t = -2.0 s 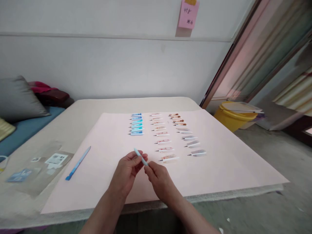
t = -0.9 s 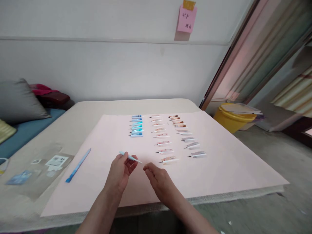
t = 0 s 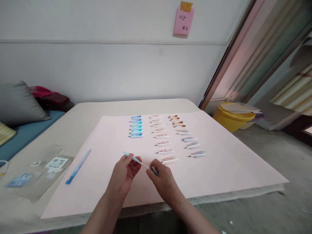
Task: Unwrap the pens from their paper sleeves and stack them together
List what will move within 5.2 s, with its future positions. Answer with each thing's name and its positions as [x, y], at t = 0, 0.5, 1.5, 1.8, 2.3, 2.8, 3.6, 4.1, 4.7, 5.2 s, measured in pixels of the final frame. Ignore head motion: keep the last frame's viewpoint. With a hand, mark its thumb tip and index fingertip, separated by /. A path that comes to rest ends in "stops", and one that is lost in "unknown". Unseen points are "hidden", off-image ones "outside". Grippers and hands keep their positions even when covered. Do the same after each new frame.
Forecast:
light blue and teal pen: [139, 162] [142, 163] [142, 163] [138, 158] [145, 161] [145, 165] [156, 175] [154, 174] [154, 172] [139, 161]
left hand: [134, 155]/[133, 156] [138, 157]/[138, 157] [134, 157]/[134, 157] [129, 156]/[127, 154] [145, 162]/[145, 160] [144, 161]/[144, 161] [158, 171]/[158, 168] [158, 169]/[158, 167] [156, 167]/[156, 165] [141, 158]/[140, 158]
right hand: [150, 169]/[153, 173] [150, 169]/[152, 173] [156, 170]/[154, 166] [161, 166]/[160, 162] [155, 165]/[154, 165] [152, 170]/[151, 169] [155, 166]/[154, 170] [152, 163]/[149, 169] [154, 159]/[148, 163] [145, 164]/[142, 162]

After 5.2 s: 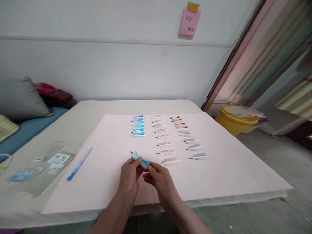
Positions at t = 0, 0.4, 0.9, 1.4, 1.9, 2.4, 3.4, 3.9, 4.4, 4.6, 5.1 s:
light blue and teal pen: [141, 161] [142, 160] [144, 159] [145, 164] [146, 162] [136, 149] [138, 140] stops
left hand: [143, 157]/[142, 158] [146, 158]/[145, 158] [147, 158]/[145, 158] [142, 157]/[139, 161] [142, 157]/[142, 158] [134, 147]/[132, 147] [138, 139]/[135, 138] [133, 141]/[134, 140] [137, 142]/[137, 142] stops
right hand: [147, 164]/[144, 162] [147, 163]/[146, 158] [148, 162]/[148, 158] [152, 164]/[149, 159] [154, 163]/[150, 156] [148, 177]/[145, 171] [145, 185]/[144, 178] stops

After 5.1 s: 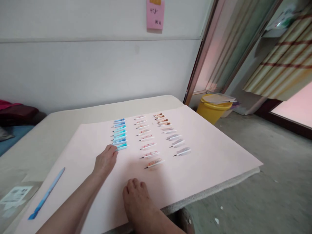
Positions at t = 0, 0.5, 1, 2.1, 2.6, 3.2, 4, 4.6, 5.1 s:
blue pen: [47, 193] [47, 193] [89, 179] [117, 172] [120, 171] [119, 172] [118, 175] [113, 172] [114, 172]
left hand: [116, 152]/[118, 150] [42, 188]/[36, 195] [92, 175]/[88, 179] [117, 165]/[119, 164] [116, 164]/[120, 161] [115, 165]/[115, 164] [114, 164]/[114, 168] [111, 165]/[111, 167] [111, 167]/[110, 168]
right hand: [127, 199]/[127, 189] [129, 198]/[127, 193] [127, 190]/[122, 187] [123, 176]/[125, 185] [126, 174]/[131, 185] [125, 176]/[132, 185] [126, 179]/[131, 184] [132, 169]/[135, 181] [143, 166]/[141, 164]

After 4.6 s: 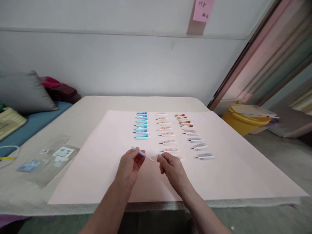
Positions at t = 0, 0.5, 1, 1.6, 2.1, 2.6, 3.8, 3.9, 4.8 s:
blue pen: [143, 154] [144, 155] [153, 158] [152, 161] [153, 162] [162, 168] [152, 157] [153, 157] [155, 158]
left hand: [139, 148]/[138, 150] [139, 150]/[137, 151] [151, 155]/[152, 154] [152, 157]/[151, 157] [153, 158]/[151, 157] [163, 165]/[163, 162] [154, 156]/[153, 156] [155, 156]/[153, 155] [149, 161]/[154, 150]
right hand: [159, 156]/[161, 167] [170, 156]/[168, 154] [162, 158]/[162, 162] [158, 159]/[161, 168] [165, 154]/[160, 154] [160, 158]/[157, 158] [158, 158]/[158, 155] [159, 157]/[160, 154] [158, 158]/[156, 155]

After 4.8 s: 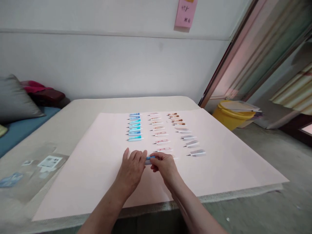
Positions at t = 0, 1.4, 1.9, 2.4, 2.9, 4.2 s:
blue pen: [148, 160] [143, 158] [134, 147] [138, 143] [137, 144] [136, 147]
left hand: [142, 163]/[147, 152] [137, 162]/[141, 157] [133, 150]/[136, 146] [137, 146]/[140, 141] [134, 148]/[137, 143] [122, 161]/[123, 162]
right hand: [151, 159]/[149, 157] [143, 159]/[139, 156] [151, 179]/[145, 176] [149, 181]/[145, 178] stops

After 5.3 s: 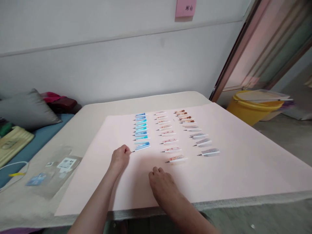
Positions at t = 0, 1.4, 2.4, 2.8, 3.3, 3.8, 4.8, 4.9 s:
blue pen: [142, 148] [141, 147] [140, 147] [140, 147] [140, 147] [142, 142] [145, 144] [144, 144]
left hand: [128, 152]/[128, 154] [132, 148]/[132, 150] [131, 149]/[132, 151] [128, 147]/[128, 149] [132, 147]/[133, 148] [135, 141]/[134, 143] [138, 145]/[138, 146] [138, 145]/[136, 145]
right hand: [156, 181]/[151, 180] [152, 171]/[149, 172] [148, 154]/[151, 141] [149, 153]/[150, 140] [147, 152]/[147, 140] [150, 142]/[151, 139] stops

